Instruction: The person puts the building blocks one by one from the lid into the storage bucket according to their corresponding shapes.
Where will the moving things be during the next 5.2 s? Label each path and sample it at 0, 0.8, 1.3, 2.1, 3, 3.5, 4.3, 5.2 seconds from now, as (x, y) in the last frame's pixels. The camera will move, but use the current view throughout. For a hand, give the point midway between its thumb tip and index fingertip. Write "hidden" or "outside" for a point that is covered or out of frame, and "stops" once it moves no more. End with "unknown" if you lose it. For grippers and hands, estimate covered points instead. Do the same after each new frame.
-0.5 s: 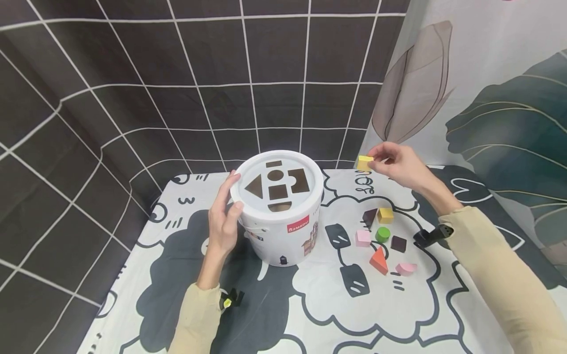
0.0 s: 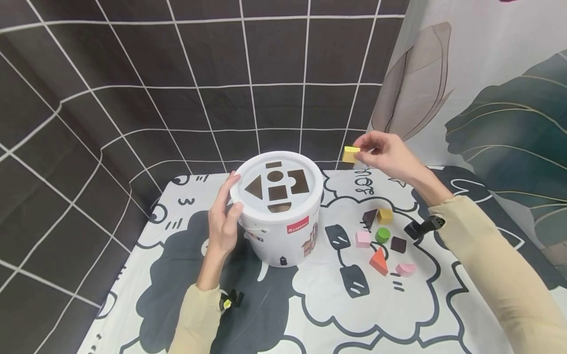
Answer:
flat yellow rectangular block: (351, 154) (318, 147) (296, 149) (274, 157) (273, 161) (269, 161) hidden hidden
right hand: (361, 153) (328, 144) (305, 146) (282, 154) (281, 154) (275, 158) (295, 148) (391, 181)

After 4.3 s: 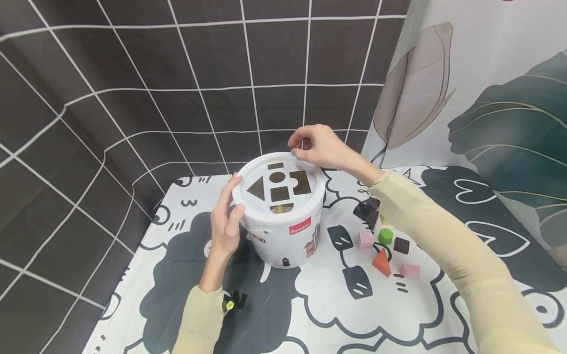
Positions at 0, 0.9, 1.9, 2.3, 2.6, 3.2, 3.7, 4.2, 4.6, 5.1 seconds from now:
yellow cube block: (388, 217) (388, 217) (388, 217) (388, 217) (388, 217) (389, 217) (393, 213) (393, 207) (391, 201) (383, 190)
right hand: (297, 149) (394, 181) (401, 211) (399, 214) (398, 216) (397, 217) (401, 214) (401, 207) (399, 200) (391, 189)

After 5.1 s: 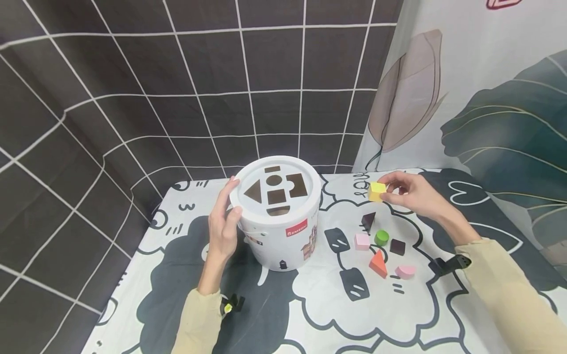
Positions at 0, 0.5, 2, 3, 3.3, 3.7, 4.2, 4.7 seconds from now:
yellow cube block: (377, 192) (368, 182) (312, 175) (278, 189) (275, 192) hidden hidden hidden
right hand: (385, 191) (376, 182) (320, 173) (286, 187) (283, 192) (294, 184) (345, 172) (384, 193)

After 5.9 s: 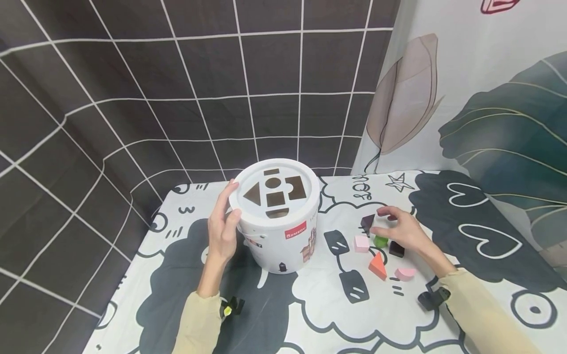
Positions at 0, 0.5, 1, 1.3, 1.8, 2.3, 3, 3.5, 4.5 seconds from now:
dark brown triangular block: (367, 222) (367, 222) (367, 222) (367, 222) (366, 219) (368, 206) (361, 192) (345, 179) (306, 171)
right hand: (380, 221) (377, 222) (374, 222) (373, 223) (373, 218) (377, 205) (370, 190) (354, 178) (315, 169)

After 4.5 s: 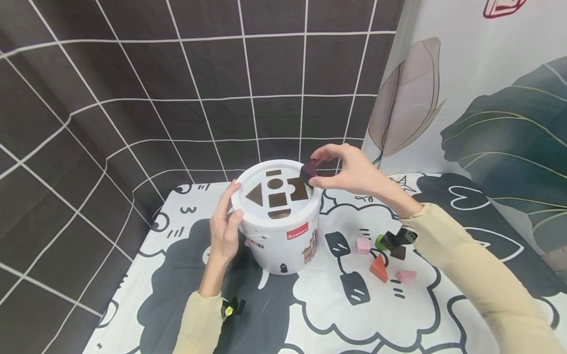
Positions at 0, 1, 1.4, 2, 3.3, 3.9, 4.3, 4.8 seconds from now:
dark brown triangular block: (309, 172) (263, 182) (256, 186) hidden hidden hidden hidden hidden
right hand: (317, 171) (270, 182) (262, 185) (274, 178) (407, 221) (415, 244) (412, 250) (410, 251)

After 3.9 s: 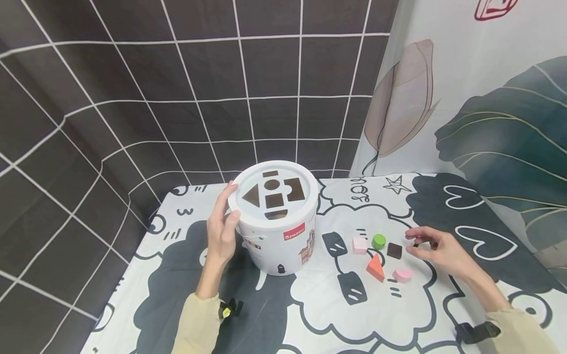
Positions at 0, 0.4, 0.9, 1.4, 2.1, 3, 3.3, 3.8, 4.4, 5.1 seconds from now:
dark brown cube block: (394, 251) (394, 251) (394, 251) (394, 251) (397, 250) (401, 235) (396, 224) (382, 209) (354, 191) (321, 185)
right hand: (411, 243) (408, 249) (406, 250) (405, 252) (406, 254) (412, 236) (408, 225) (394, 210) (365, 192) (332, 184)

